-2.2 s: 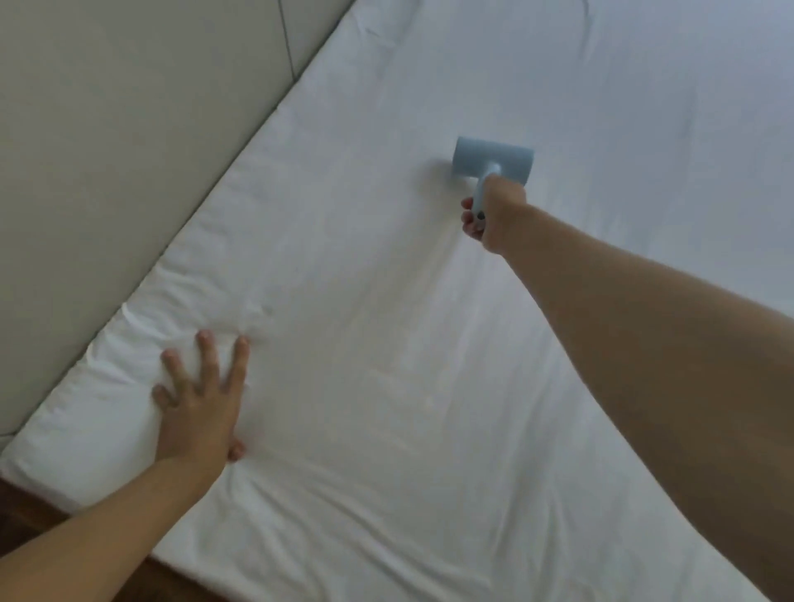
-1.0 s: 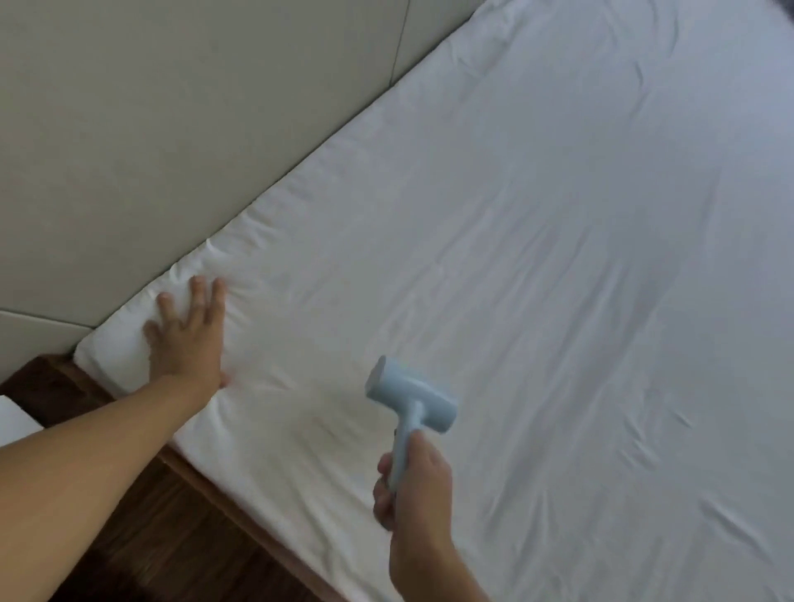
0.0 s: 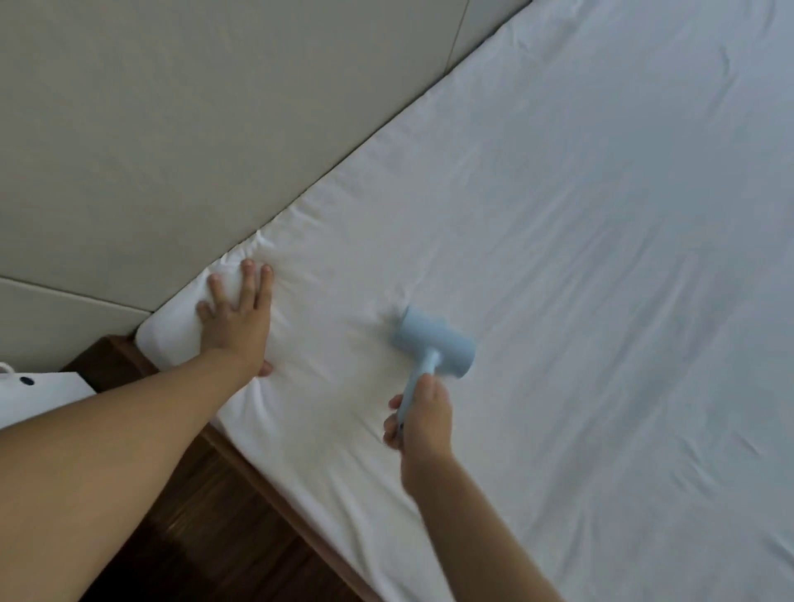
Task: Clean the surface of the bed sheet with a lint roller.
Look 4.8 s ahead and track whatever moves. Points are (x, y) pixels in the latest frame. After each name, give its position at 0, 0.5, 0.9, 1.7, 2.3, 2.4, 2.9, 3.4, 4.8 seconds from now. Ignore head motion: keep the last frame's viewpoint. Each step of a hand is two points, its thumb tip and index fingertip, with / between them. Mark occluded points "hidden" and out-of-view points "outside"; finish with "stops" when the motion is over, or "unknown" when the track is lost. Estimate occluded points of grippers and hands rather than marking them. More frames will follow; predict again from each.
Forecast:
light blue lint roller: (429, 354) (383, 423) (429, 141) (291, 332) (246, 409) (287, 390) (339, 246) (313, 403) (609, 276)
left hand: (274, 370)/(263, 265) (247, 350)/(261, 270) (248, 336)/(261, 268) (235, 359)/(198, 287) (180, 333)/(204, 299) (182, 349)/(206, 304) (179, 344)/(210, 297) (213, 352)/(214, 301) (382, 377)/(382, 295)
right hand: (423, 384)/(406, 391) (390, 446)/(364, 466) (432, 144)/(414, 166) (279, 345)/(253, 361) (258, 417)/(229, 437) (299, 400)/(273, 419) (347, 254)/(331, 261) (310, 425)/(294, 442) (614, 283)/(602, 301)

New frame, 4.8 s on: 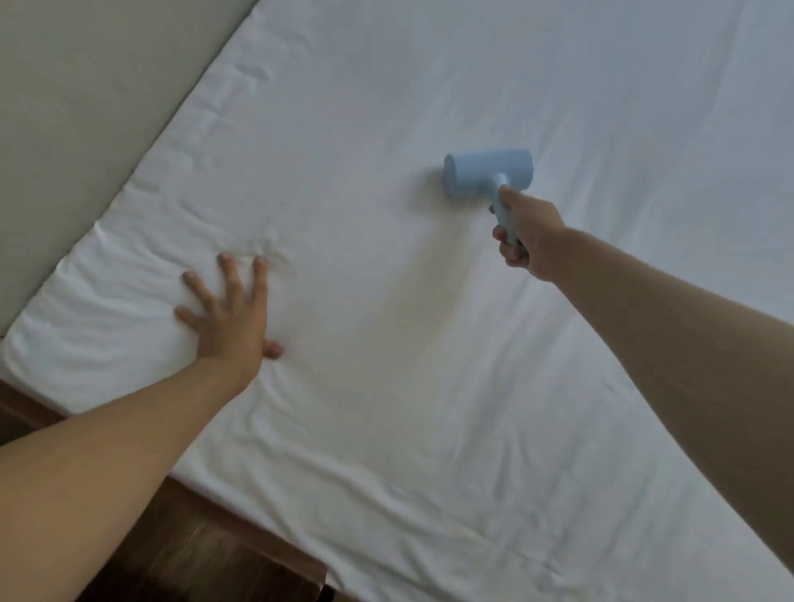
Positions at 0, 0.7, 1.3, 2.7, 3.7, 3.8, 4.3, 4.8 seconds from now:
light blue lint roller: (493, 182) (509, 421) (465, 476) (456, 413) (371, 417) (407, 437) outside hidden
left hand: (283, 348)/(257, 262) (280, 350)/(257, 277) (330, 431)/(313, 351) (342, 451)/(353, 381) (240, 529)/(244, 493) (221, 563)/(225, 518) outside unknown
right hand: (498, 189)/(492, 214) (507, 448)/(491, 472) (461, 496)/(440, 521) (447, 430)/(426, 451) (388, 439)/(374, 456) (422, 471)/(402, 477) outside unknown

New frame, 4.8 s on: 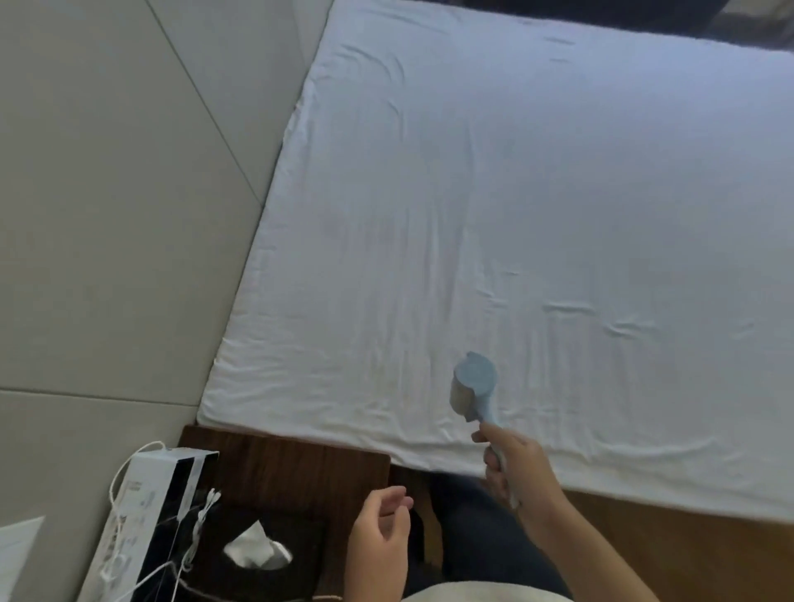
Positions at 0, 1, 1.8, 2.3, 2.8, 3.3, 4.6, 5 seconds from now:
light blue lint roller: (478, 400) outside outside outside outside outside outside outside
left hand: (405, 508)/(412, 493) outside outside outside outside outside outside outside
right hand: (482, 429)/(473, 445) outside outside outside outside outside outside outside

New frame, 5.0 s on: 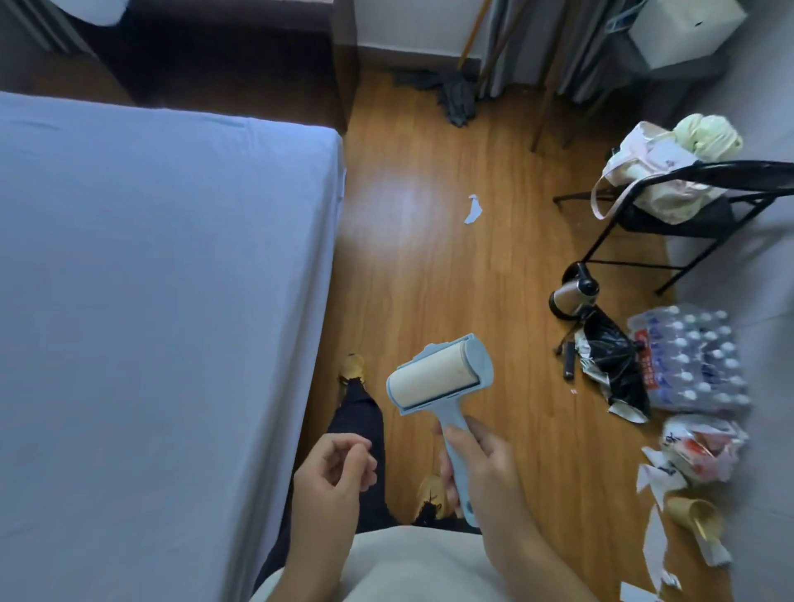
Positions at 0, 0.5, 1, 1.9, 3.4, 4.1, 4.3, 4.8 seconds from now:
light blue lint roller: (443, 393) (375, 142) (394, 10) outside outside outside outside outside
left hand: (358, 443)/(371, 445) (323, 161)/(331, 160) (341, 44)/(348, 41) outside outside outside outside outside
right hand: (442, 421)/(431, 440) (369, 154)/(363, 177) (395, 15)/(390, 39) outside outside outside outside outside

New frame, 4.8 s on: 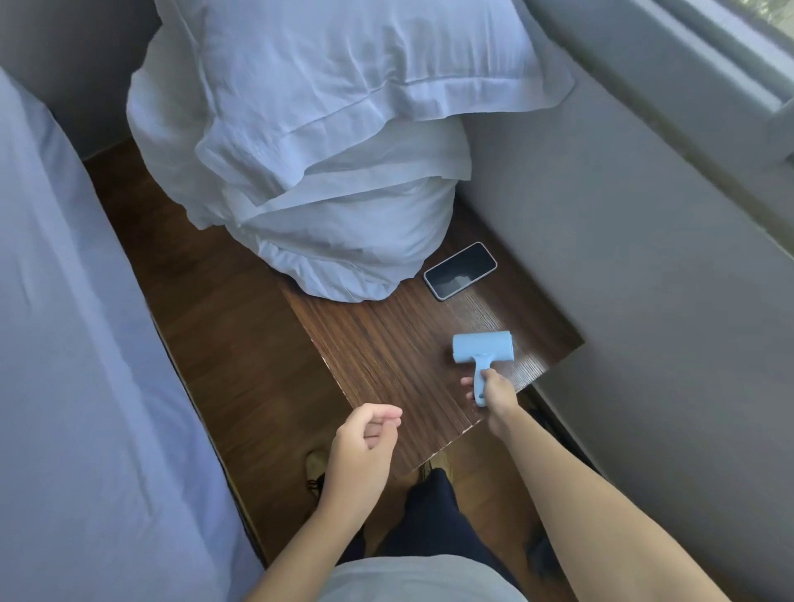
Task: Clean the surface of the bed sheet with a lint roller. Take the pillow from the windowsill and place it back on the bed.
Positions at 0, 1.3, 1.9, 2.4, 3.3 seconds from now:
light blue lint roller: (483, 356) (438, 340) (438, 340) hidden hidden
white pillow: (354, 68) (354, 68) (354, 68) (371, 55) (364, 86)
left hand: (390, 421)/(401, 411) (283, 356)/(294, 342) (114, 186)/(118, 169) outside outside
right hand: (485, 372)/(475, 374) (419, 318)/(419, 313) (337, 183)/(330, 172) outside/(398, 29) (389, 44)/(422, 79)

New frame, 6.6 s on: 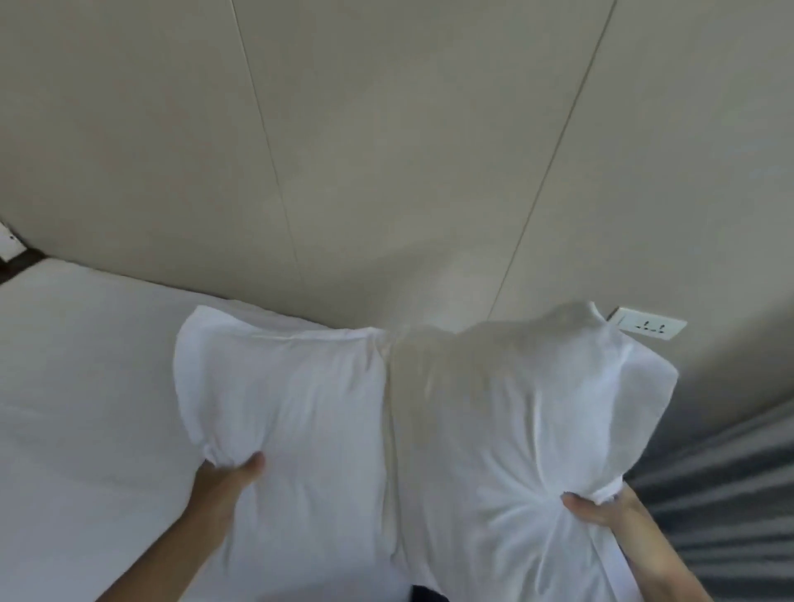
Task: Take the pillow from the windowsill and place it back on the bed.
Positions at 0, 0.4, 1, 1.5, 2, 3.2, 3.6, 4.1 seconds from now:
white pillow: (409, 453) (330, 309) (324, 338) (324, 338) hidden hidden hidden hidden
left hand: (267, 459)/(253, 451) (207, 316)/(161, 313) (331, 441)/(330, 433) (559, 523)/(566, 517) outside outside outside unknown
right hand: (539, 515)/(566, 469) (443, 336)/(462, 318) (425, 409)/(425, 400) (638, 573)/(636, 556) outside unknown

